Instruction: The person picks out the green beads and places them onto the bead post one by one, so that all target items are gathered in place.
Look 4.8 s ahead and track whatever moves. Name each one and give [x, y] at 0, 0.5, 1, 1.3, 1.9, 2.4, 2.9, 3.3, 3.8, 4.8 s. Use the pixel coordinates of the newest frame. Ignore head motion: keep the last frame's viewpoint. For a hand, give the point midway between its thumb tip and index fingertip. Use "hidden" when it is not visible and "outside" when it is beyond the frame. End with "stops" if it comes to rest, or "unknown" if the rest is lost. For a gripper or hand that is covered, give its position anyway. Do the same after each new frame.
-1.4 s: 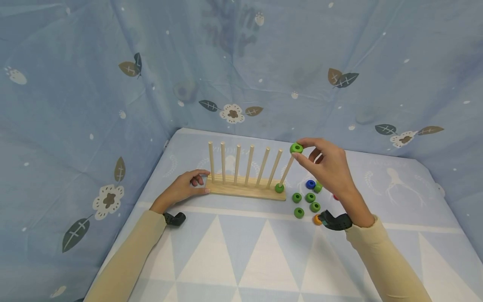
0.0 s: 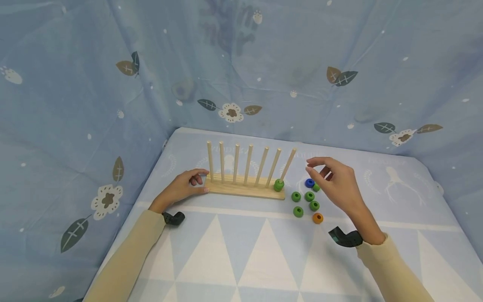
right hand: [306, 166] [310, 177] [313, 185] [313, 191] [314, 199] [314, 202] stops

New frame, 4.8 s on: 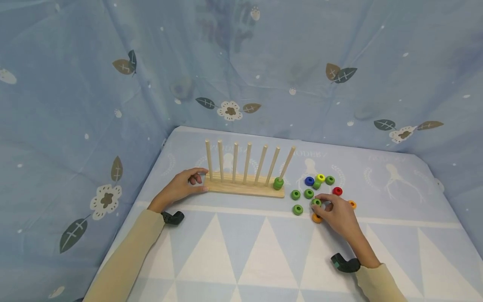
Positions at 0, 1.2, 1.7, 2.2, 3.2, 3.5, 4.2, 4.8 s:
green bead: [316, 203] [321, 198] [322, 196] [322, 196] [322, 191] [323, 189] [323, 185] [322, 181]
right hand: [313, 204] [318, 198] [319, 197] [320, 196] [320, 192] [320, 190] [320, 186] [319, 182]

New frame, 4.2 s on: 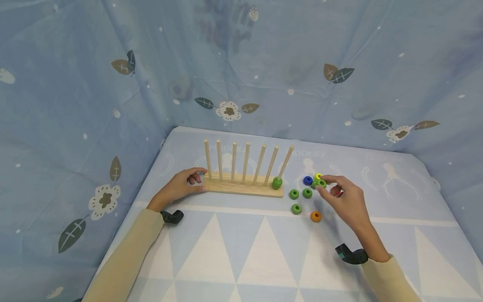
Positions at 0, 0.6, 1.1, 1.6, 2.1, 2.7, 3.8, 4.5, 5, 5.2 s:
green bead: [321, 184] [320, 180] [318, 178] [317, 175] [317, 172] [313, 169] [309, 159] [307, 154] [304, 149] [302, 147]
right hand: [318, 185] [317, 181] [317, 178] [315, 175] [315, 172] [311, 169] [306, 159] [304, 154] [302, 150] [300, 148]

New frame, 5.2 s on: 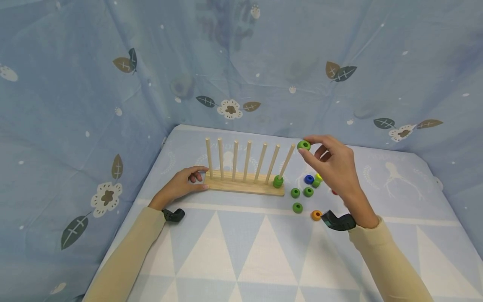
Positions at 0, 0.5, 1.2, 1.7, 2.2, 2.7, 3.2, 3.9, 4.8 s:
green bead: [303, 146] [300, 143] [294, 142] [281, 175] stops
right hand: [302, 146] [297, 144] [292, 142] [292, 144] [298, 153] [304, 163] [308, 175] [308, 189] [306, 200]

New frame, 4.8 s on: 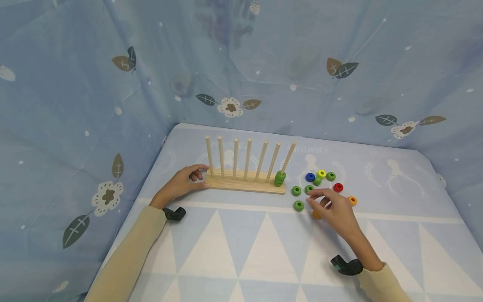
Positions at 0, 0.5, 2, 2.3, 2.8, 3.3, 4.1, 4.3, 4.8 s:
green bead: [298, 206] [298, 206] [299, 206] [298, 206] [300, 204] [302, 202] [304, 198] stops
right hand: [307, 198] [304, 202] [296, 208] [295, 208] [297, 206] [300, 204] [302, 199] stops

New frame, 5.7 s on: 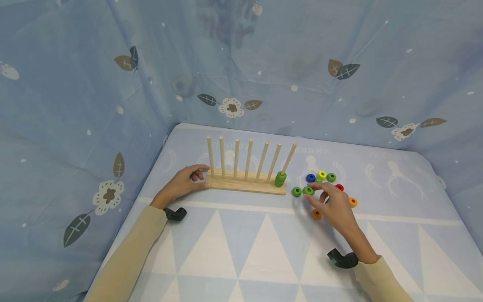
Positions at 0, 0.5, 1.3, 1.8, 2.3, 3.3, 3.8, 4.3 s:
green bead: [308, 191] [309, 189] [311, 184] [313, 179] [314, 176] [315, 168] [315, 164] [314, 159]
right hand: [305, 192] [306, 190] [308, 186] [310, 180] [311, 177] [313, 170] [314, 165] [312, 160]

